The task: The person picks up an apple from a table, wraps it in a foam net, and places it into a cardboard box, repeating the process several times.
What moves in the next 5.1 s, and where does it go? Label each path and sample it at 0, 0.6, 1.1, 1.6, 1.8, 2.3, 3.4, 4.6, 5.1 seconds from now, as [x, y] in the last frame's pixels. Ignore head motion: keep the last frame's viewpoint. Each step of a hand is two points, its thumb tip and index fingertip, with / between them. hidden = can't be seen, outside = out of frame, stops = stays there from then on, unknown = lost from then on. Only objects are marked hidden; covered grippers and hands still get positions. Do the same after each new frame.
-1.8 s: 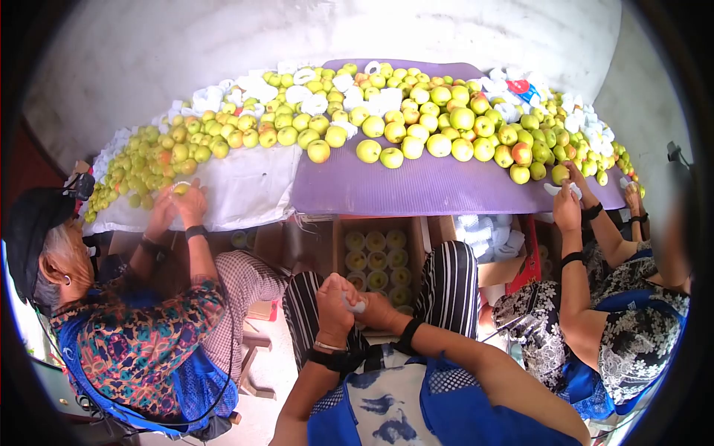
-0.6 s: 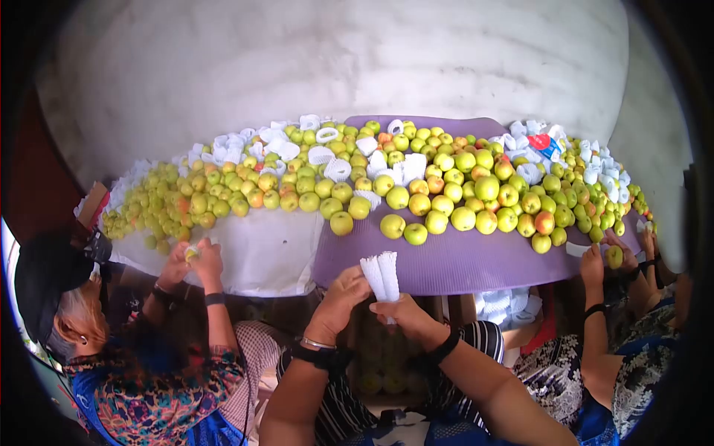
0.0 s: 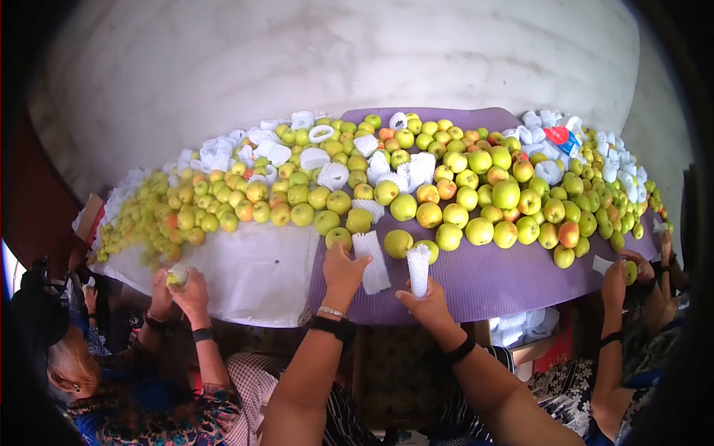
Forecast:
white foam net sleeve: [418, 269] [386, 298] [390, 302] [378, 296] [356, 283] [346, 283] [341, 283] [368, 270] [368, 271]
yellow-green apple: [448, 236] [448, 236] [448, 236] [448, 236] [448, 236] [451, 246] [421, 273] [388, 279] [377, 283]
left hand: [364, 256]/[346, 247] [359, 284]/[364, 282] [385, 307]/[386, 286] [363, 289]/[366, 285] [334, 282]/[338, 278] [323, 285]/[326, 279] [332, 282]/[326, 283] [366, 296]/[362, 293] [368, 295]/[355, 279]
right hand: [398, 293]/[407, 288] [389, 322]/[392, 307] [391, 312]/[394, 302] [386, 316]/[389, 302] [392, 302]/[396, 289] [448, 251]/[453, 229] [424, 291]/[414, 258] [374, 293]/[391, 268] [373, 299]/[382, 263]

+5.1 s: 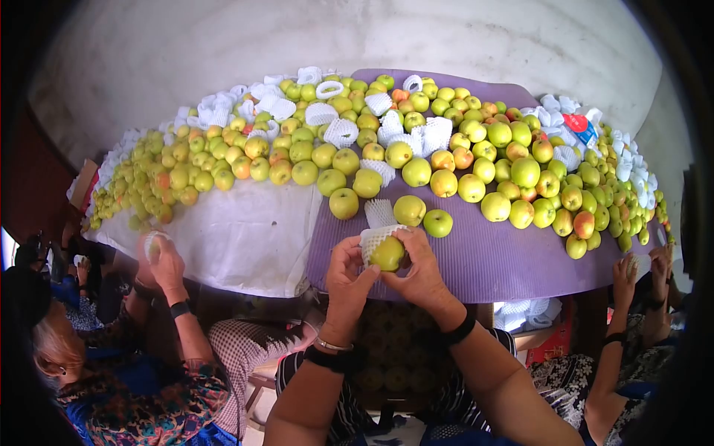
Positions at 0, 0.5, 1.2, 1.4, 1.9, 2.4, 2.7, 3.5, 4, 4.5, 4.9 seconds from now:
white foam net sleeve: [378, 240] [381, 238] [382, 236] [382, 240] [387, 235] [365, 235] [374, 250] [382, 257] [385, 263] [370, 252] [364, 259]
yellow-green apple: [386, 253] [370, 258] [388, 256] [389, 257] [390, 253] [359, 246] [367, 259] [374, 264] [382, 266] [373, 253] [369, 258]
left hand: [377, 266]/[364, 248] [373, 262]/[360, 241] [367, 261]/[364, 246] [363, 260]/[360, 256] [384, 268]/[368, 239] [358, 255]/[360, 236] [354, 259]/[356, 242] [360, 260]/[360, 239] [382, 271]/[375, 247] [358, 265]/[366, 238] [339, 258]/[360, 238]
right hand: [381, 271]/[395, 231] [391, 263]/[395, 246] [384, 276]/[394, 229] [385, 278]/[394, 231] [385, 270]/[403, 227] [373, 278]/[375, 254] [406, 249]/[420, 222] [395, 256]/[399, 243] [404, 255]/[400, 242] [378, 274]/[375, 265] [394, 273]/[396, 259]

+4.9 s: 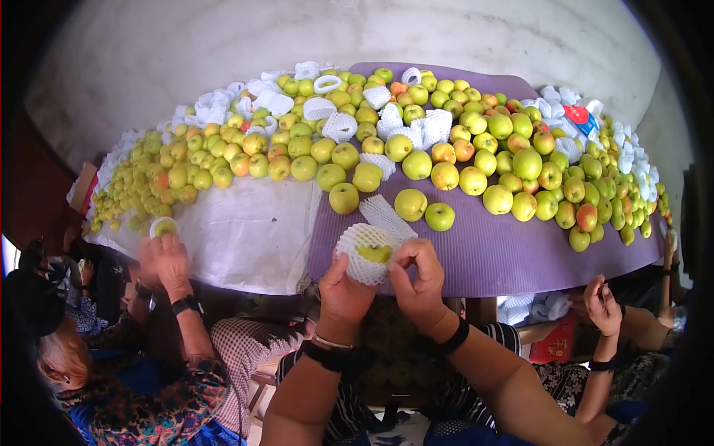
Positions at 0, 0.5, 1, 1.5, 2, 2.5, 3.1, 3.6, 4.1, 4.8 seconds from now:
white foam net sleeve: [365, 254] [387, 269] [387, 270] [369, 258] [356, 261] [366, 274] [371, 345] [406, 311] hidden hidden
yellow-green apple: [369, 253] [392, 264] [392, 265] [366, 250] [356, 256] [372, 272] [376, 343] [408, 310] hidden hidden
left hand: [339, 254]/[361, 233] [370, 260]/[379, 243] [363, 258]/[382, 243] [335, 248]/[364, 234] [329, 252]/[358, 238] [339, 248]/[370, 245] [282, 269]/[315, 288] [402, 351]/[399, 353] [389, 337]/[388, 322] [387, 346]/[387, 326]
right hand: [395, 268]/[398, 254] [408, 241]/[405, 238] [410, 237]/[401, 240] [393, 258]/[391, 240] [383, 269]/[386, 249] [379, 300]/[376, 242] [384, 359]/[366, 330] [400, 320]/[409, 299] unknown

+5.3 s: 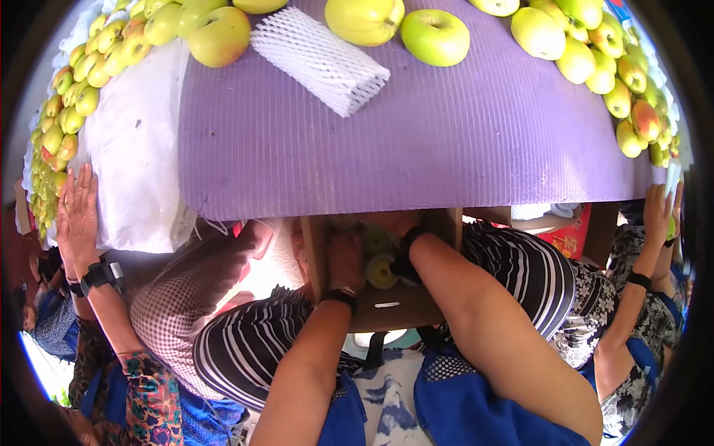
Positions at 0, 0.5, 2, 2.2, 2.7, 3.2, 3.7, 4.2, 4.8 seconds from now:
white foam net sleeve: [320, 60] [320, 60] [320, 60] [320, 60] [320, 60] [302, 49] [240, 119] [237, 158] [207, 148]
left hand: [355, 256]/[355, 240] [358, 265]/[354, 251] [238, 298]/[248, 313] [187, 242]/[211, 264] [152, 203]/[173, 229] [183, 179]/[200, 189] [117, 189]/[153, 164] [153, 196]/[165, 165] [144, 193]/[144, 173]
right hand: [354, 214]/[355, 194] [331, 228]/[336, 198] [359, 209]/[356, 199] [373, 223]/[375, 219] [328, 310]/[334, 292] [330, 138]/[324, 112] [319, 190]/[294, 178] [344, 184]/[330, 175] [441, 31]/outside

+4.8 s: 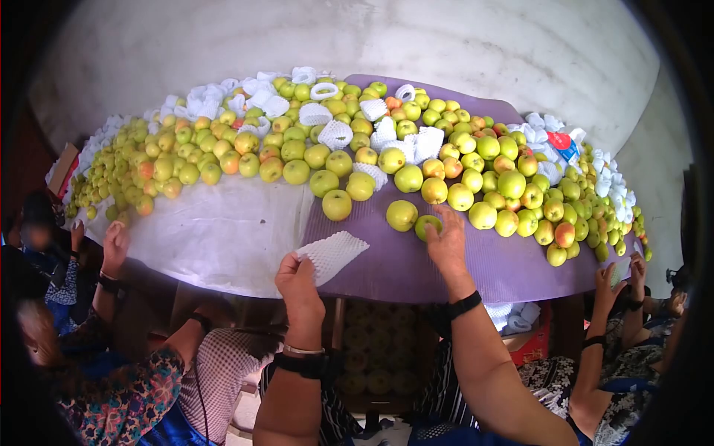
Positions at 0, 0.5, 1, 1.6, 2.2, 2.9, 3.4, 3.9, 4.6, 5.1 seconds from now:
white foam net sleeve: [331, 255] [328, 257] [315, 254] [325, 255] [336, 246] [344, 253] [355, 244] [352, 237] [355, 242] [367, 254]
yellow-green apple: [402, 215] [396, 227] [393, 239] [399, 258] [357, 298] [370, 259] [371, 257] [353, 256] [352, 257] [359, 264]
left hand: [307, 258]/[310, 251] [306, 261]/[307, 254] [295, 259]/[293, 254] [312, 258]/[305, 259] [335, 259]/[326, 261] [349, 262]/[346, 258] [363, 270]/[351, 261] [348, 263]/[333, 240] [350, 265]/[337, 243] [362, 271]/[348, 244]
right hand: [429, 228]/[436, 206] [398, 232]/[399, 217] [389, 247]/[397, 223] [398, 277]/[403, 237] [375, 319]/[347, 278] [367, 282]/[370, 244] [366, 270]/[384, 232] [377, 264]/[382, 239] [367, 276]/[374, 263] [393, 246]/[404, 240]

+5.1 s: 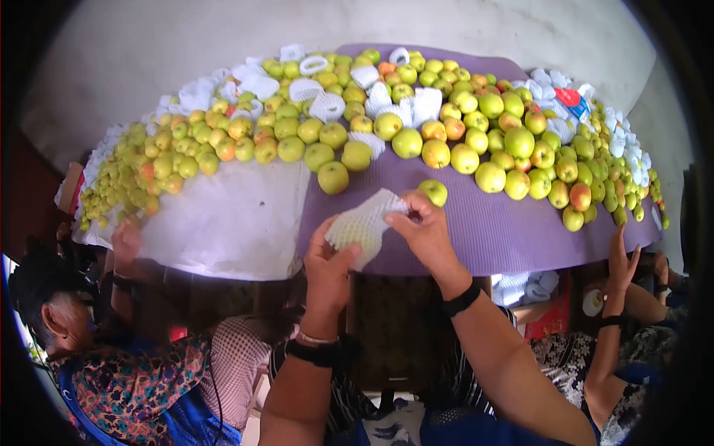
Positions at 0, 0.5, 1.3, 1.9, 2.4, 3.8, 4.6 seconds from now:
white foam net sleeve: [364, 226] [361, 230] [353, 222] [343, 231] [375, 253] [359, 243] [354, 280]
yellow-green apple: [355, 237] [352, 239] [349, 228] [345, 229] [381, 246] [360, 239] [366, 279]
left hand: [356, 246]/[340, 218] [348, 238]/[338, 216] [325, 239]/[331, 215] [321, 240]/[323, 212] [360, 251]/[363, 227] [336, 239]/[357, 221] [304, 238]/[337, 249]
right hand: [388, 217]/[400, 208] [376, 220]/[376, 212] [353, 255]/[346, 240] [370, 245]/[376, 230] [383, 224]/[379, 212] [387, 225]/[386, 223] [367, 297]/[348, 254]

